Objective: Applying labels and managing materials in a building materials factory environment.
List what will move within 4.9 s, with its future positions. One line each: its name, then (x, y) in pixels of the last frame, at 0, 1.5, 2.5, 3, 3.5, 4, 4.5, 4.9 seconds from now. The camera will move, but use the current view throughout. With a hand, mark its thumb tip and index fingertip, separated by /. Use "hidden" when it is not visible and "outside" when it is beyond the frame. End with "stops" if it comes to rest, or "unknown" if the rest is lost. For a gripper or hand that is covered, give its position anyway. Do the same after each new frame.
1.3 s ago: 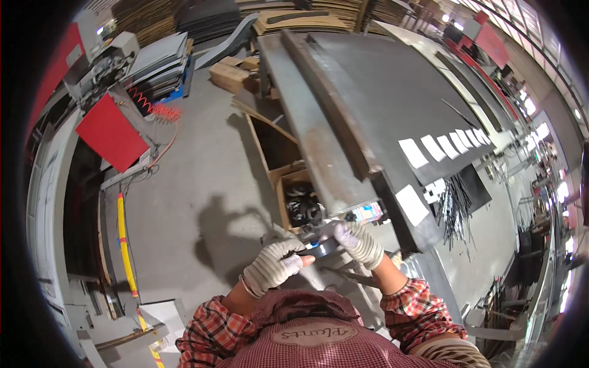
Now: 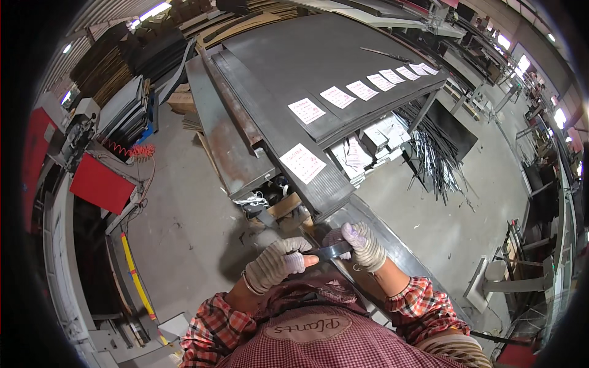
roll of black tape: (329, 251) (335, 231) (337, 228) (337, 228) (340, 228) (345, 226) (348, 224) (346, 220)
left hand: (313, 261)/(313, 253) (318, 245)/(329, 237) (322, 254)/(329, 255) (329, 256)/(326, 253) (333, 260)/(340, 244) (323, 242)/(322, 234) (326, 255)/(325, 244) (323, 236)/(323, 231)
right hand: (353, 217)/(341, 248) (327, 265)/(327, 245) (331, 263)/(328, 243) (330, 262)/(330, 241) (332, 261)/(333, 244) (334, 260)/(338, 243) (340, 257)/(343, 239) (341, 254)/(342, 237)

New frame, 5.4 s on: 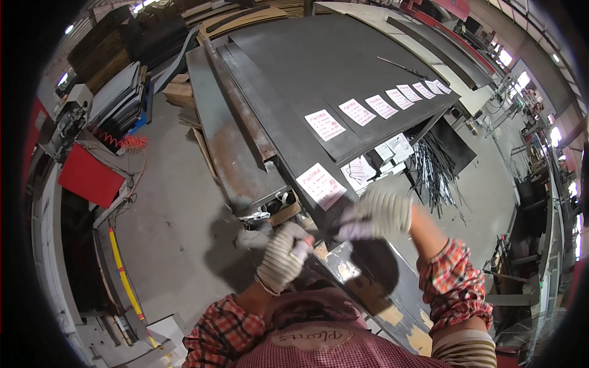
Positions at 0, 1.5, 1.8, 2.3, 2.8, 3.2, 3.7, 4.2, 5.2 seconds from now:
roll of black tape: (354, 221) (342, 181) (349, 196) (374, 219) hidden hidden hidden hidden (351, 184)
labelled bundle of long dark strips: (281, 138) (281, 138) (281, 138) (305, 156) (305, 162) (307, 164) (314, 177) (314, 162) (318, 154)
left hand: (308, 238)/(307, 240) (338, 203)/(325, 189) (341, 208)/(324, 182) (349, 261)/(322, 233) (325, 210)/(308, 210) (331, 214)/(307, 214) (318, 214)/(319, 218) (321, 204)/(302, 201) (262, 170)/(247, 154)
right hand: (348, 234)/(348, 222) (336, 201)/(337, 154) (349, 199)/(351, 197) (368, 229)/(371, 221) (347, 191)/(352, 198) (350, 194)/(352, 203) (347, 189)/(352, 194) (344, 185)/(347, 190) (319, 232)/(334, 187)

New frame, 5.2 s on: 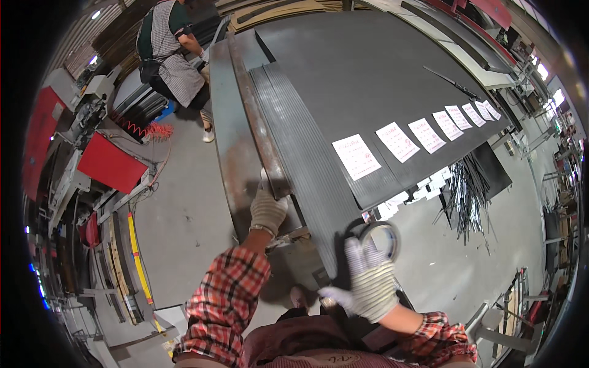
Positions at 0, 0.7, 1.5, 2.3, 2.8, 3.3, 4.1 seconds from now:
roll of black tape: (377, 241) (365, 278) (281, 248) (388, 231) hidden hidden hidden
labelled bundle of long dark strips: (322, 198) (322, 198) (322, 198) (322, 198) (342, 235) (345, 244) (348, 243)
left hand: (282, 196)/(267, 176) (334, 275)/(327, 263) (297, 251)/(301, 256) (356, 252)/(341, 226) (323, 246)/(336, 246) (332, 263)/(323, 252) (336, 251)/(316, 245)
right hand: (331, 288)/(356, 242) (362, 316)/(326, 264) (333, 268)/(354, 220) (381, 229)/(379, 230) (363, 236)/(371, 231) (364, 244)/(369, 240) (363, 250)/(368, 243)

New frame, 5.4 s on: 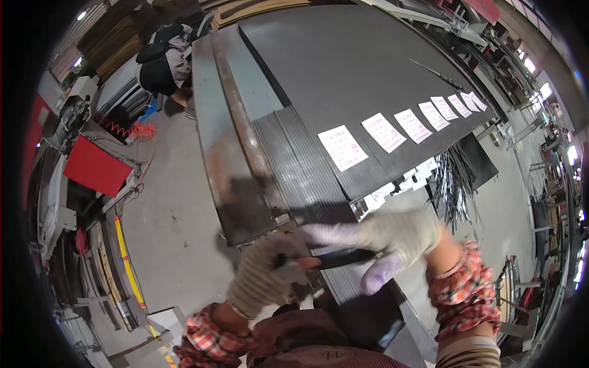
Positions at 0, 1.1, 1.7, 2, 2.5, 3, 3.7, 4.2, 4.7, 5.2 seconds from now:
roll of black tape: (348, 258) (343, 232) (366, 219) hidden hidden hidden hidden (384, 226) (363, 237) (334, 228)
labelled bundle of long dark strips: (336, 235) (336, 235) (336, 235) (332, 263) (339, 263) (340, 271) (344, 276) (338, 271) stops
left hand: (302, 261)/(298, 259) (335, 231)/(329, 218) (332, 235)/(317, 224) (324, 269)/(304, 260) (329, 242)/(296, 240) (323, 248)/(298, 241) (316, 237)/(300, 231) (275, 226)/(255, 200) (281, 261)/(276, 256) (300, 248)/(306, 245)
right hand: (362, 283)/(320, 233) (338, 258)/(362, 206) (355, 222)/(356, 226) (352, 255)/(362, 244) (340, 241)/(356, 225) (338, 246)/(354, 228) (331, 239)/(346, 220) (402, 230)/(386, 209) (366, 254)/(330, 222) (344, 224)/(332, 224)

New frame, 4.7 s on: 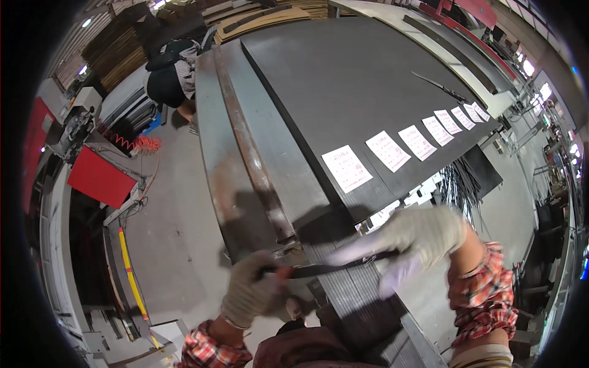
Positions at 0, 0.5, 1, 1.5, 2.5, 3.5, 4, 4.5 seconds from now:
roll of black tape: (373, 257) (345, 247) (327, 241) hidden hidden hidden hidden hidden
labelled bundle of long dark strips: (357, 294) (357, 294) (357, 294) (357, 294) (357, 294) (299, 292) (289, 272) (256, 223)
left hand: (292, 278)/(288, 273) (310, 265)/(315, 262) (320, 247)/(317, 242) (351, 257)/(334, 224) (196, 216)/(194, 215) (388, 308)/(402, 289) (345, 297)/(369, 271) (297, 252)/(293, 222)
right hand: (375, 273)/(342, 242) (354, 242)/(342, 242) (323, 275)/(343, 225) (363, 241)/(365, 237) (414, 272)/(407, 257) (382, 334)/(386, 319) (381, 335)/(388, 319) (374, 327)/(383, 313)

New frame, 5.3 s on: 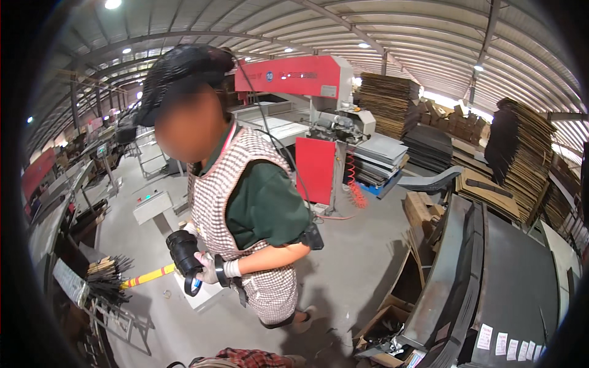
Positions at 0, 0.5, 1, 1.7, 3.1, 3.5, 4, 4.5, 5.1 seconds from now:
labelled bundle of long dark strips: (457, 299) (465, 288) (477, 276) (478, 281) stops
labelled bundle of long dark strips: (491, 299) (491, 299) (491, 299) (491, 299) (479, 332) (502, 330) stops
left hand: (307, 367)/(312, 362) outside (420, 365)/(425, 362) (486, 340)/(496, 321) outside outside outside outside outside/(464, 358)
right hand: outside outside outside outside outside outside outside outside/(494, 366) outside

